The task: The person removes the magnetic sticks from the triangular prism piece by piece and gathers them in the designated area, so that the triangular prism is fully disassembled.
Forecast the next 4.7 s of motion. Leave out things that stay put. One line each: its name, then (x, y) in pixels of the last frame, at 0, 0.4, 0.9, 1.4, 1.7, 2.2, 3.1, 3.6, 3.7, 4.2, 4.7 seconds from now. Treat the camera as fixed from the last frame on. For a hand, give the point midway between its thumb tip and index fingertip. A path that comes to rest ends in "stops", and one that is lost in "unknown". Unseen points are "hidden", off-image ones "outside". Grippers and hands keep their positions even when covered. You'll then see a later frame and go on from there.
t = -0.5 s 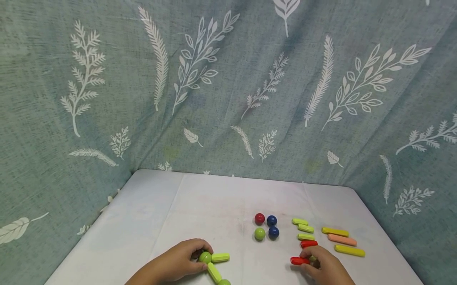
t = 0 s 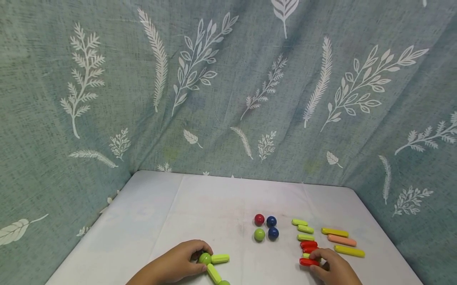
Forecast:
right hand: (300, 264) (304, 266) (306, 265) (302, 262) (288, 260) (251, 268) (222, 262) (215, 263) stops

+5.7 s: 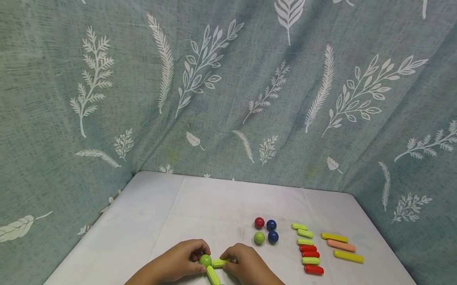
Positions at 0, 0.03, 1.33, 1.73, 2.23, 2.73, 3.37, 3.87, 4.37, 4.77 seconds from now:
short lime-green magnetic stick: (220, 263) (220, 263) (242, 260) (252, 261) (266, 263) (280, 268) (303, 268) (314, 273) stops
right hand: (213, 264) (213, 264) (233, 261) (243, 262) (257, 263) (270, 268) (294, 270) (305, 274) unknown

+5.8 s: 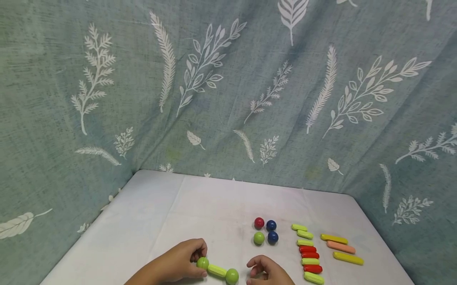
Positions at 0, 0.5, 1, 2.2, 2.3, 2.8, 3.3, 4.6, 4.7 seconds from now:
green magnetic ball: (231, 276) (232, 276) (232, 275) (234, 280) (237, 279) (238, 277) (250, 263) (259, 251) (258, 250)
right hand: (239, 271) (228, 269) (220, 272) (222, 277) (223, 277) (225, 274) (236, 261) (248, 248) (248, 246)

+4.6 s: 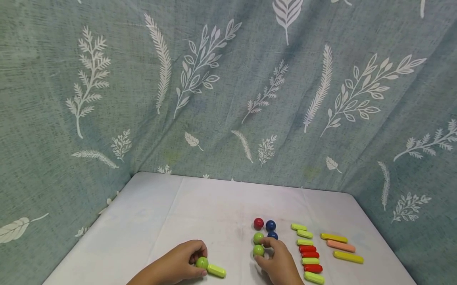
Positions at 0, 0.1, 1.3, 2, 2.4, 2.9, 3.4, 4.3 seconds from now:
short lime-green magnetic stick: (216, 271) (216, 271) (217, 270) (217, 270) (217, 270) (217, 271) (221, 273) (226, 276)
right hand: (247, 248) (247, 246) (209, 271) (211, 271) (211, 270) (211, 271) (216, 272) (220, 275)

